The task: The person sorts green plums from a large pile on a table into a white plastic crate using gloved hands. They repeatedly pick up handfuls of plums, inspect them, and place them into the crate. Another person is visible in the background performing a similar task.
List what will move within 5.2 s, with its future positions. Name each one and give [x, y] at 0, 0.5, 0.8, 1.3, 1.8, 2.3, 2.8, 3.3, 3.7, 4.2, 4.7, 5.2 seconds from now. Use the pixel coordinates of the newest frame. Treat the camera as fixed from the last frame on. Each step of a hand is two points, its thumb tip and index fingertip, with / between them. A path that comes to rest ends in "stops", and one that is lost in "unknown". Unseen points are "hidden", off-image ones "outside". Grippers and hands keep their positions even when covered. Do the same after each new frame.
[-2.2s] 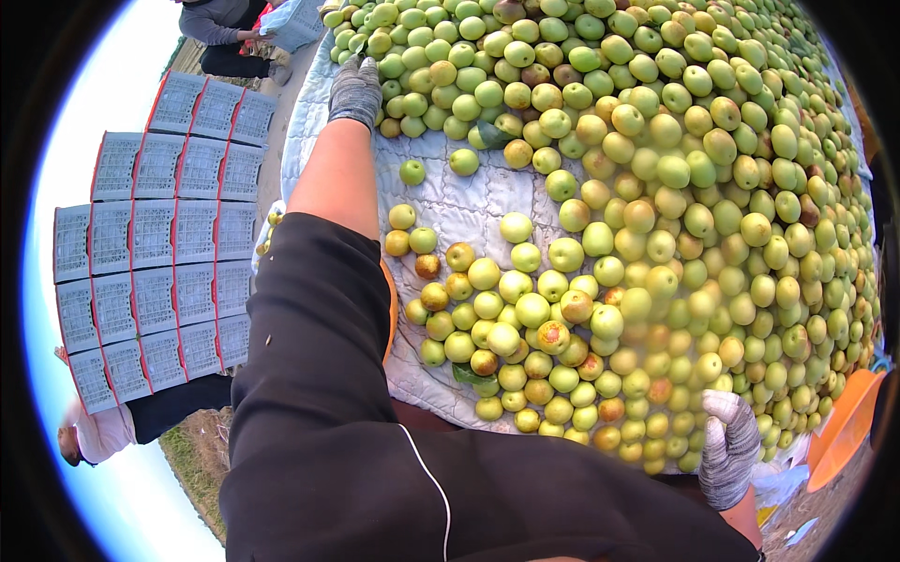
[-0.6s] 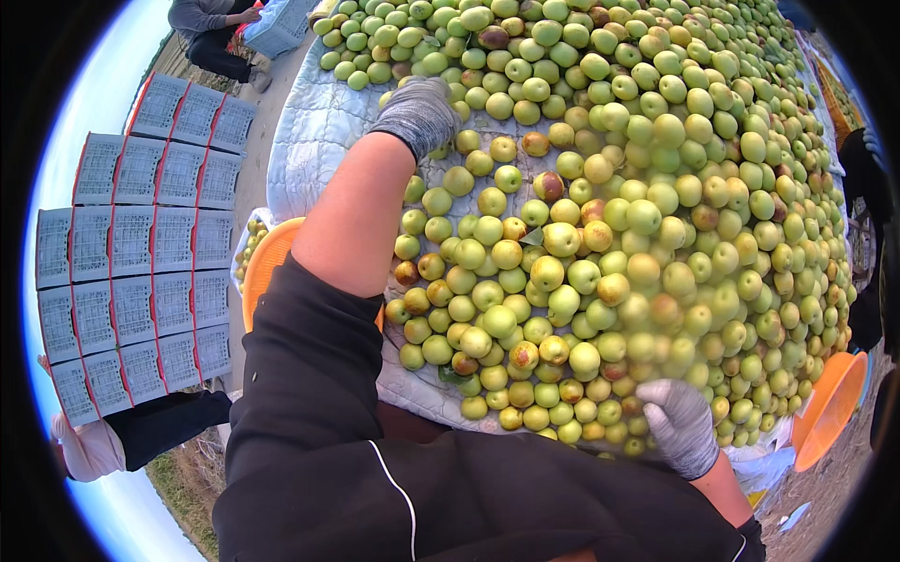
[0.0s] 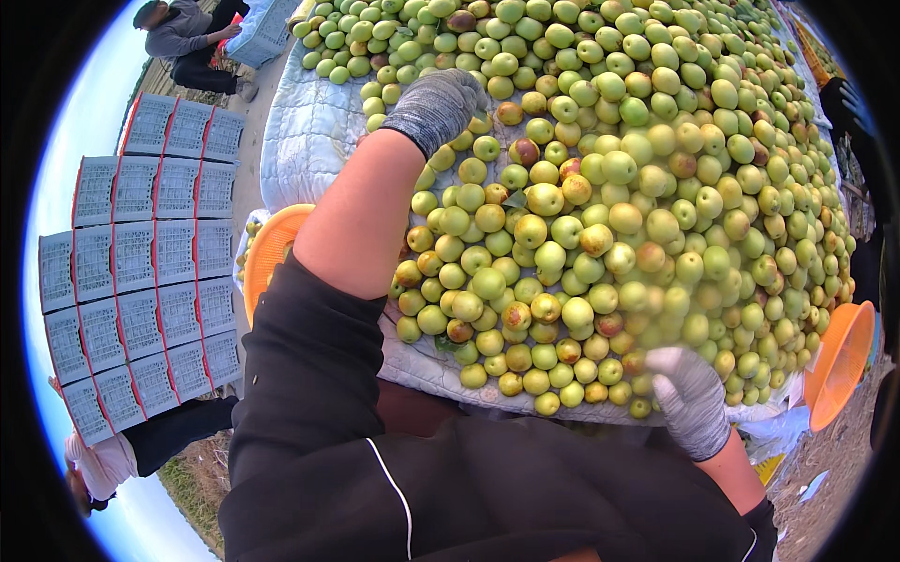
handful of green plums: hidden hidden hidden hidden hidden hidden hidden hidden hidden [495, 403] [496, 382] [534, 376]
green leaf: hidden hidden [501, 161] [508, 211] [515, 270] [520, 337] hidden hidden hidden hidden hidden hidden
left hand: [462, 103]/[474, 105] [516, 207]/[498, 184] [493, 173]/[484, 160] [595, 490]/[612, 476] [563, 467]/[579, 435] [501, 352]/[494, 338] [508, 425]/[522, 405] [470, 322]/[432, 286] [538, 377]/[528, 332] [495, 395]/[511, 366] [490, 356]/[502, 336] [536, 338]/[559, 331]
right hand: [657, 381]/[652, 364] [658, 421]/[658, 401] [652, 427]/[652, 410] [618, 463]/[579, 457] [760, 478]/[746, 492] [711, 489]/[715, 465] [769, 471]/[778, 455] [559, 375]/[559, 337] [554, 355]/[553, 332] [511, 371]/[505, 338] [623, 268]/[631, 250] [529, 191]/[530, 170]

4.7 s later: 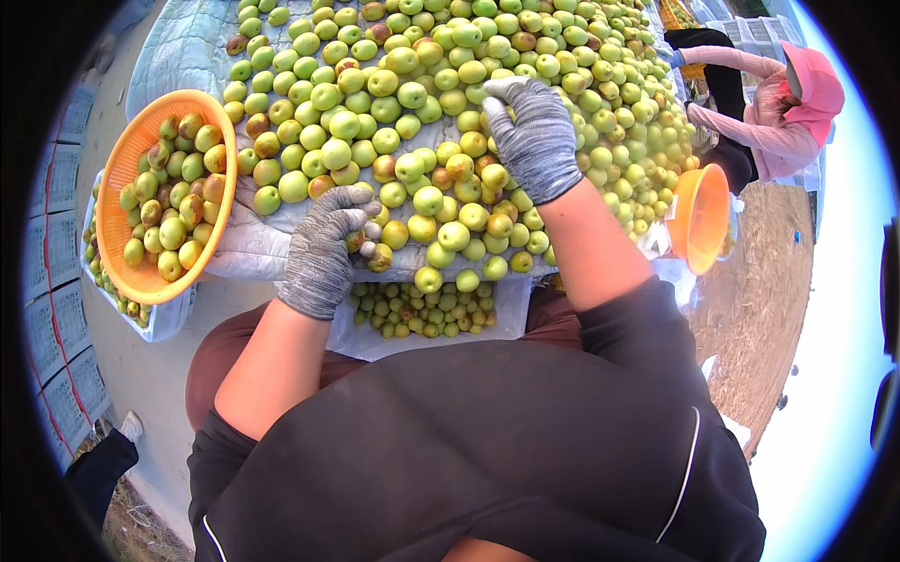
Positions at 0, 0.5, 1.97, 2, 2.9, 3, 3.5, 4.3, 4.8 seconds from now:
handful of green plums: [366, 246] [409, 211] [403, 146] [402, 147] [359, 130] [348, 121] [333, 109] hidden hidden
left hand: [356, 214]/[364, 197] [409, 160]/[425, 167] [369, 99]/[438, 107] [370, 98]/[440, 106] [319, 84]/[398, 86] [311, 75]/[387, 72] [280, 72]/[347, 59] [283, 207]/[277, 168] [306, 184]/[269, 152]
right hand: [478, 111]/[482, 99] [395, 48]/[394, 40] [365, 99]/[371, 85] [371, 103]/[376, 89] [368, 85]/[382, 80] [286, 55]/[293, 48] [305, 103]/[302, 89] [472, 233]/[466, 185] [376, 220]/[363, 174]

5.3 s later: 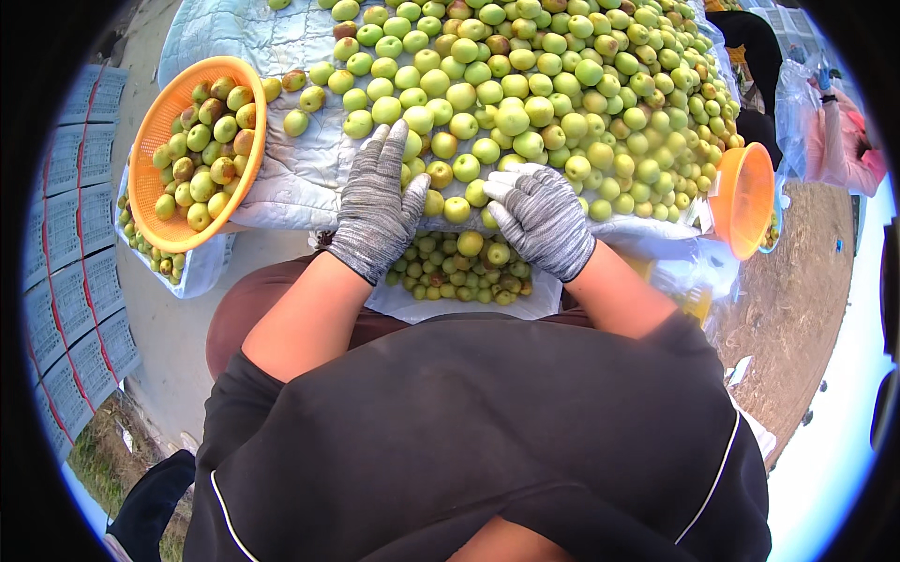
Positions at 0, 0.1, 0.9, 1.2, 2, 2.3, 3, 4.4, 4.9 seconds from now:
left hand: [419, 178]/[397, 126] [434, 185]/[416, 131] [359, 124]/[338, 101] [431, 166]/[411, 126] [417, 155]/[409, 139] [353, 115]/[323, 85] [426, 163]/[409, 119] [412, 141]/[405, 111] [408, 142]/[403, 116]
right hand: [493, 200]/[486, 175] [497, 159]/[496, 139] [609, 159]/[612, 138] [473, 172]/[473, 138] [527, 168]/[520, 139] [462, 55]/[469, 32] [521, 202]/[515, 175] [512, 41]/[521, 37] [490, 57]/[512, 45]

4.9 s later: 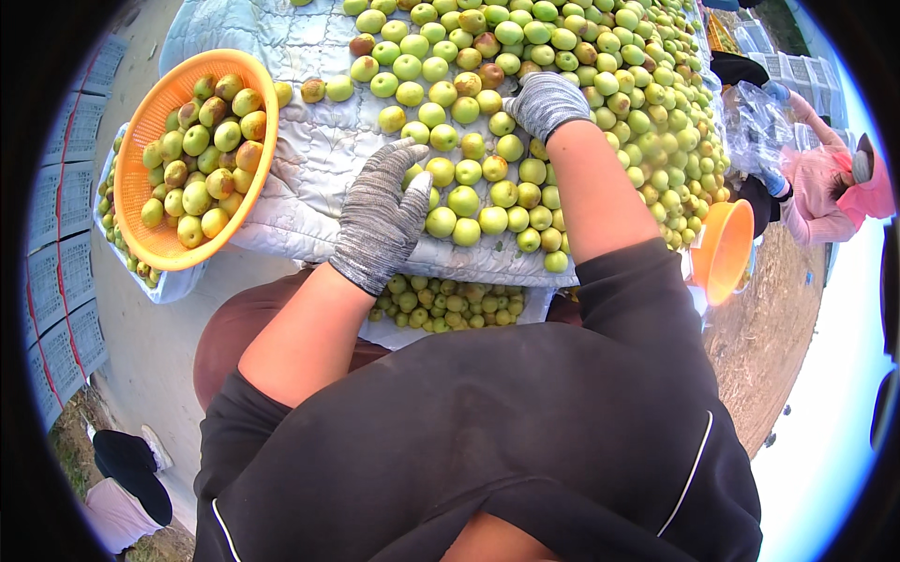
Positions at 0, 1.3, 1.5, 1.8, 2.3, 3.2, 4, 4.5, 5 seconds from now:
left hand: [422, 179]/[419, 151] [413, 132]/[410, 112] [415, 131]/[412, 111] [407, 130]/[400, 109] [393, 136]/[370, 98] [369, 125]/[349, 99] [475, 285]/[483, 237] [459, 234]/[453, 161] [460, 196]/[458, 137]
right hand: [506, 94]/[529, 84] [540, 67]/[557, 48] [489, 121]/[496, 94] [483, 38]/[493, 34] [435, 105]/[444, 94] [447, 130]/[441, 89] [527, 259]/[542, 220] [488, 196]/[492, 152] [523, 193]/[530, 168]

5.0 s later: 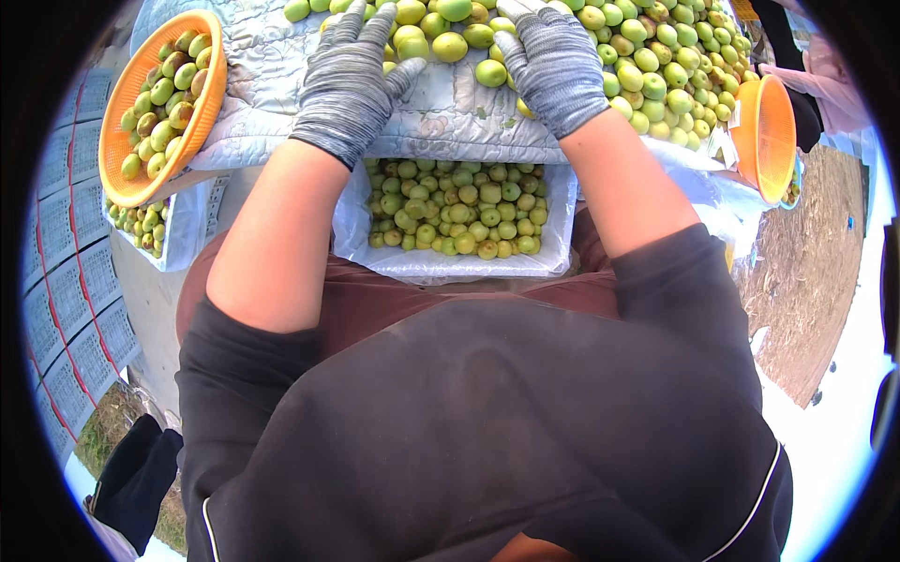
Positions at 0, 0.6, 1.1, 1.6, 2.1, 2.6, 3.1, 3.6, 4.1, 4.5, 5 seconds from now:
small white sachet: hidden hidden hidden [712, 139] [703, 135] [674, 115] [482, 181] [400, 214] stops
small white sachet: hidden hidden hidden hidden hidden [689, 110] [498, 215] [536, 188] stops
left hand: [417, 63]/[398, 3] [229, 96]/[238, 63] [299, 81]/[310, 57] [395, 102]/[403, 79] [389, 96]/[397, 80] [469, 122]/[472, 93] [493, 189]/[489, 185] [394, 187]/[374, 171] [322, 55]/[286, 29] [382, 74]/[352, 27] [458, 106]/[469, 53]
right hand: [491, 44]/[493, 18] [441, 225]/[447, 183] [447, 245]/[419, 227] [704, 148]/[713, 144] [706, 145]/[709, 145] [698, 137]/[694, 133] [510, 217]/[513, 205] [562, 184]/[563, 168] outside [421, 70]/[398, 31] outside

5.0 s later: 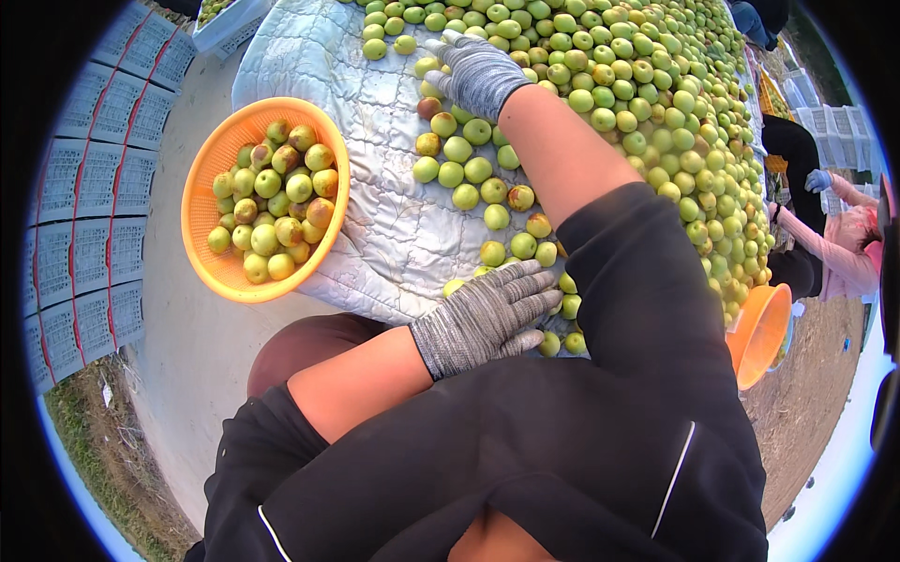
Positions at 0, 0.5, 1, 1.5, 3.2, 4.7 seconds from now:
left hand: [534, 335]/[554, 291] [423, 209]/[401, 165] [424, 211]/[400, 166] [463, 234]/[434, 187] [415, 227]/[408, 194] [538, 238]/[538, 184]
right hand: [435, 76]/[435, 48] [505, 229]/[490, 194] [483, 133]/[473, 106] [481, 109]/[481, 92] [659, 231]/[657, 216] [633, 100]/[634, 97]

